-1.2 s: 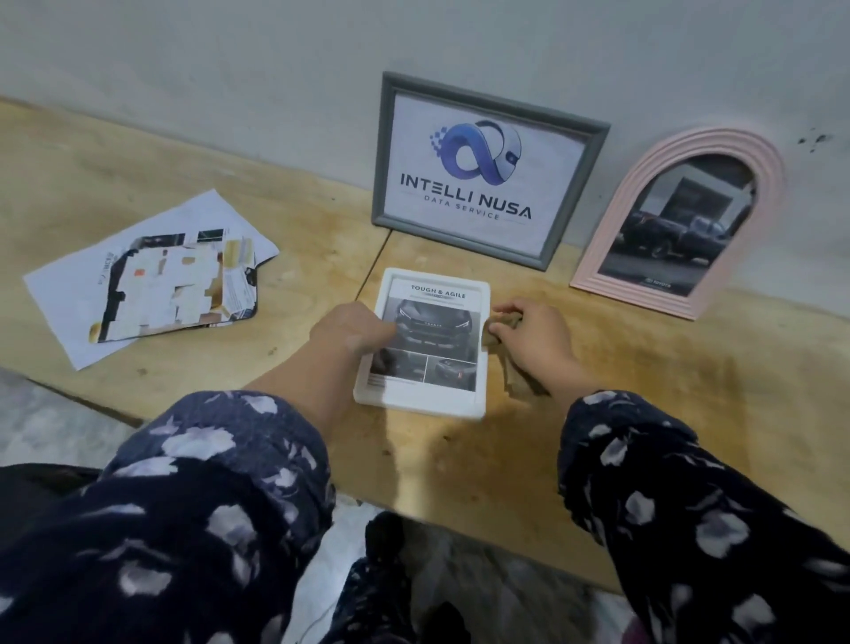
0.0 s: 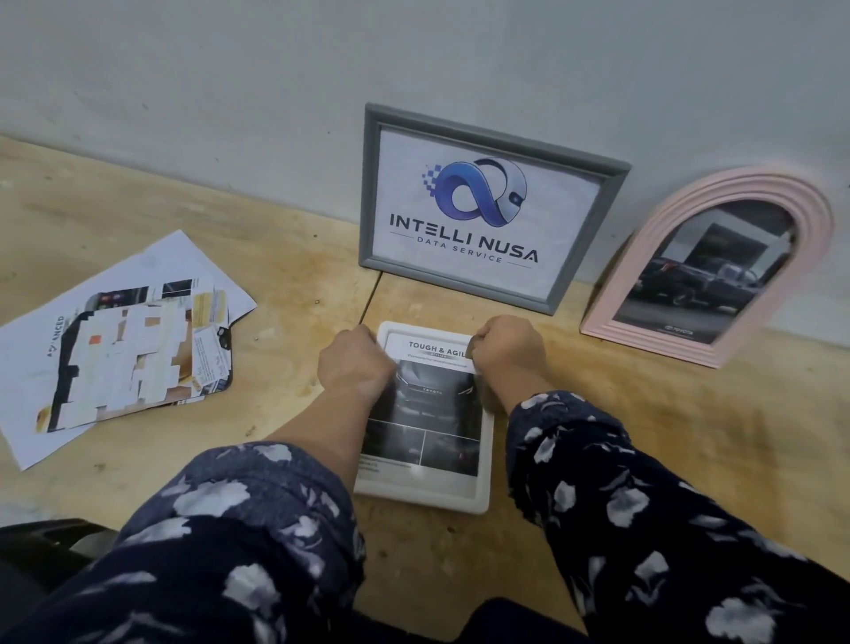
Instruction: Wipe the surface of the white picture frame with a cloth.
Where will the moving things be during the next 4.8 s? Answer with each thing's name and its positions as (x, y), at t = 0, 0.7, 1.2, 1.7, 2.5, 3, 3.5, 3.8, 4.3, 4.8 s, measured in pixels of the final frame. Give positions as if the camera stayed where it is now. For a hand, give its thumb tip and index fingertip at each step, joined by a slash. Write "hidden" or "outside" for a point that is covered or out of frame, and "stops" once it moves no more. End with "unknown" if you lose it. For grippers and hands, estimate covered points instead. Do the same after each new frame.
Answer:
white picture frame: (425, 416) (437, 418) (373, 394) (180, 329) (165, 234) (450, 253) outside outside outside outside
brown cloth: (483, 385) (513, 403) (497, 511) (385, 432) (276, 277) (297, 302) (326, 338) hidden hidden hidden
left hand: (382, 355)/(373, 344) (386, 350)/(395, 344) (269, 332)/(297, 325) outside/(32, 274) (66, 187)/(82, 190) (382, 160)/(404, 213) (818, 279)/(785, 379) outside outside outside
right hand: (488, 342)/(482, 345) (506, 337)/(509, 330) (471, 418)/(468, 402) (373, 373)/(371, 362) (287, 222)/(287, 223) (554, 222)/(517, 232) outside outside outside outside

